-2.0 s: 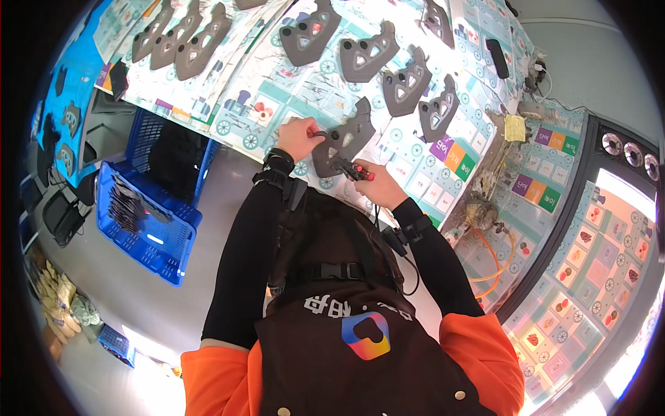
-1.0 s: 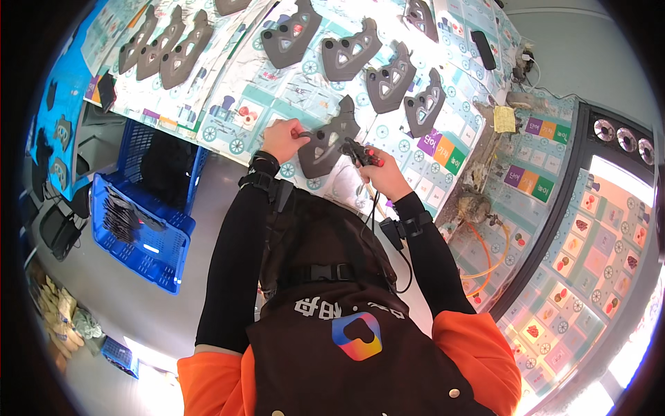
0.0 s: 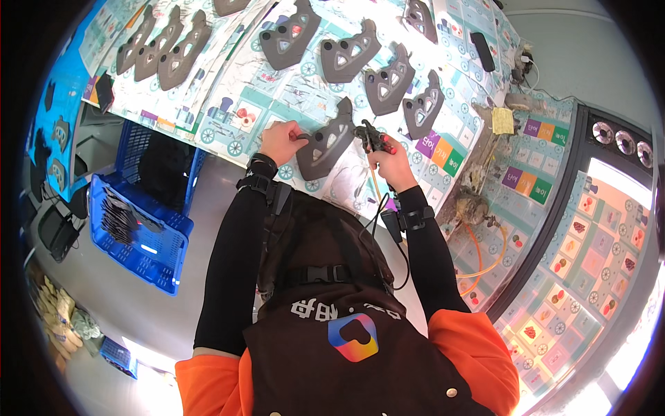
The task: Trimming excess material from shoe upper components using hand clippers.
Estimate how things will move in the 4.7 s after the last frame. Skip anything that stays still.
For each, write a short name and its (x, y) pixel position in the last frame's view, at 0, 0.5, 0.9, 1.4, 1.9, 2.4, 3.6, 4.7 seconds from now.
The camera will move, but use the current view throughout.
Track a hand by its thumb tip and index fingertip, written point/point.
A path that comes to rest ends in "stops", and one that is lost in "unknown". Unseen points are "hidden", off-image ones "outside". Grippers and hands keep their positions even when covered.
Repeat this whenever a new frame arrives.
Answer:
black and red hand tool with hose: (372, 138) (365, 135) (364, 141) (354, 140) (346, 150) (340, 151) (418, 182) (404, 193)
gray shoe upper with cutouts: (327, 141) (328, 141) (326, 142) (326, 142) (327, 143) (326, 142) (254, 113) outside
left hand: (306, 142)/(297, 137) (306, 142)/(296, 137) (306, 142)/(296, 136) (306, 141)/(296, 135) (305, 141)/(296, 137) (306, 141)/(297, 136) (228, 108)/(221, 99) outside
right hand: (374, 155)/(370, 149) (370, 152)/(364, 145) (370, 158)/(364, 149) (363, 156)/(357, 150) (357, 164)/(351, 157) (350, 166)/(344, 159) (408, 194)/(415, 181) (395, 212)/(411, 196)

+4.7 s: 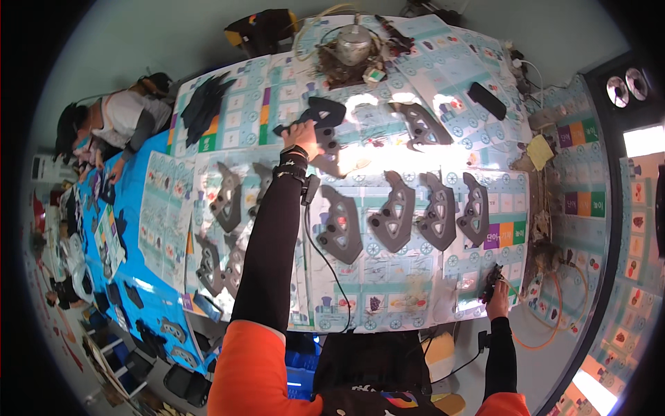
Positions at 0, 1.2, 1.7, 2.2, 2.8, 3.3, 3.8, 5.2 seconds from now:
black and red hand tool with hose: (492, 282) (489, 276) (494, 287) (499, 299) stops
gray shoe upper with cutouts: (317, 114) (405, 218) outside outside outside outside hidden outside
gray shoe upper with cutouts: (329, 154) (317, 206) (408, 366) (390, 379) (310, 410) outside outside outside
left hand: (321, 151)/(311, 123) (298, 201)/(282, 181) (391, 385)/(381, 369) (376, 384)/(366, 375) outside/(298, 411) outside outside outside
right hand: (491, 297)/(498, 279) (489, 287)/(493, 271) (470, 298)/(463, 290) (416, 347)/(406, 339) (428, 322)/(427, 314) (400, 396)/(394, 401) outside outside

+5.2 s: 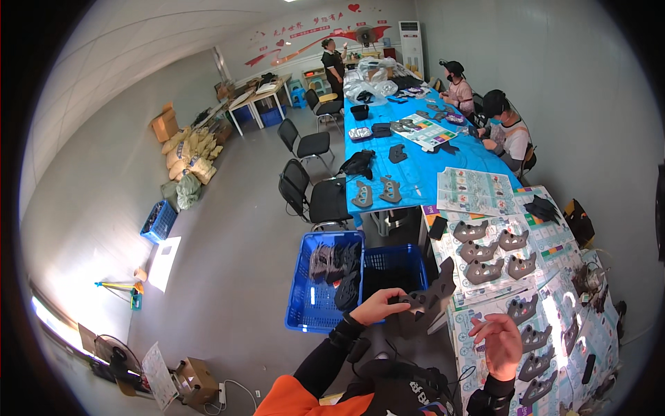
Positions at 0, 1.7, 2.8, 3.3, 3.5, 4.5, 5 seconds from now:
gray shoe upper with cutouts: (428, 301) (407, 297) (406, 292) (451, 306) (446, 320) (439, 323) (439, 324)
gray shoe upper with cutouts: (421, 313) (399, 312) (398, 306) (435, 320) (436, 331) (424, 336) (424, 337)
left hand: (408, 306)/(410, 305) (392, 304)/(391, 301) (390, 301)/(389, 299) (421, 317)/(423, 311) (418, 328)/(419, 322) stops
right hand: (505, 332)/(489, 316) (533, 394)/(533, 377) (474, 355)/(476, 332) (453, 338)/(452, 335) (453, 345)/(452, 345) stops

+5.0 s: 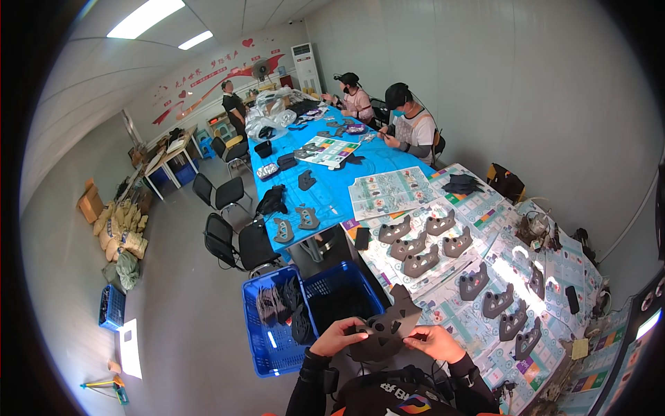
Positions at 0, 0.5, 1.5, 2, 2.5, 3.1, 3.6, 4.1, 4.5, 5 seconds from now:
black and red hand tool with hose: (504, 391) (504, 391) (504, 391) (504, 391) (504, 391) (504, 391) (503, 391) (511, 385) (487, 351) (475, 350)
gray shoe upper with cutouts: (389, 328) (390, 328) (402, 327) (405, 321) (469, 324) (461, 346) (462, 345) (463, 345) stops
gray shoe upper with cutouts: (378, 344) (380, 345) (386, 344) (385, 338) (379, 305) (430, 310) stops
left hand: (366, 336)/(367, 332) (368, 337)/(369, 333) (379, 334)/(373, 327) (380, 326)/(376, 319) (356, 319)/(358, 310) (408, 304)/(405, 295) (446, 343)/(443, 332) (448, 344)/(446, 340) (453, 341)/(449, 338) (456, 344)/(451, 341)
right hand: (408, 341)/(408, 341) (410, 343)/(409, 340) (407, 345)/(410, 345) (405, 341)/(407, 342) (470, 337)/(475, 336) (477, 368)/(482, 365) (486, 407)/(505, 395) (500, 398)/(511, 387) (483, 366)/(482, 358) (473, 363)/(472, 357)

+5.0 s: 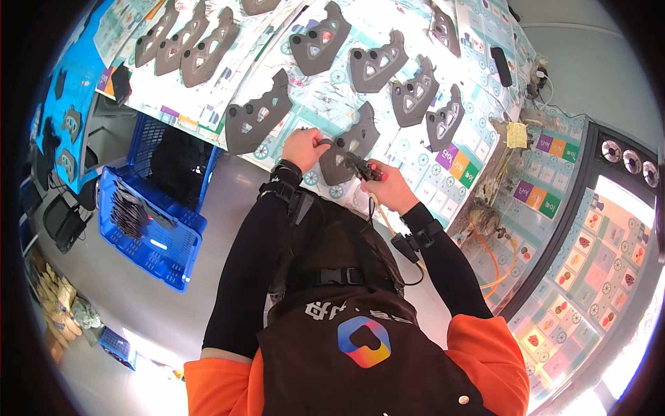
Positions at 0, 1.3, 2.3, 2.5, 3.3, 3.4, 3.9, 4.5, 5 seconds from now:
black and red hand tool with hose: (363, 168) (359, 166) (360, 174) (366, 171) (384, 157) (385, 154) (391, 146) (387, 142) (383, 149)
right hand: (368, 184)/(363, 168) (365, 180)/(361, 162) (370, 187)/(365, 177) (374, 186)/(369, 177) (388, 172)/(383, 162) (389, 170)/(384, 162) (393, 163)/(389, 156) (388, 160)/(385, 152) (388, 165)/(384, 160)

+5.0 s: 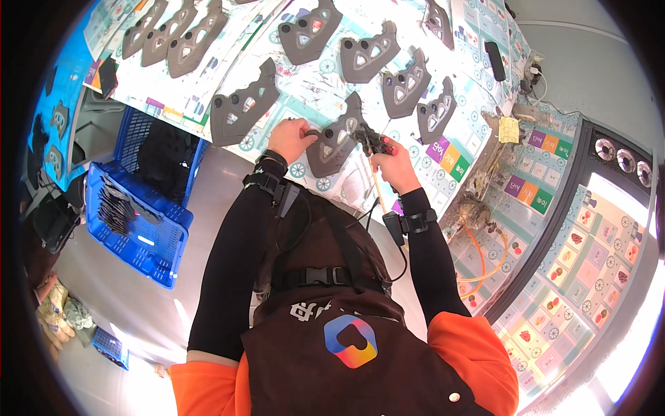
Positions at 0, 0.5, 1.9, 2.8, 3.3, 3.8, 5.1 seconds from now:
gray shoe upper with cutouts: (336, 138) (335, 138) (322, 137) (165, 204) (145, 206) (147, 209) (149, 212)
left hand: (314, 138)/(304, 135) (314, 138)/(304, 135) (310, 135)/(302, 124) (152, 217)/(149, 212) (132, 219)/(132, 215) (136, 224)/(137, 221) (138, 226)/(139, 222)
right hand: (376, 157)/(372, 151) (369, 157)/(364, 148) (409, 182)/(428, 158) (405, 168)/(413, 164) (391, 161)/(395, 160) (382, 168)/(387, 167) (376, 161)/(382, 162)

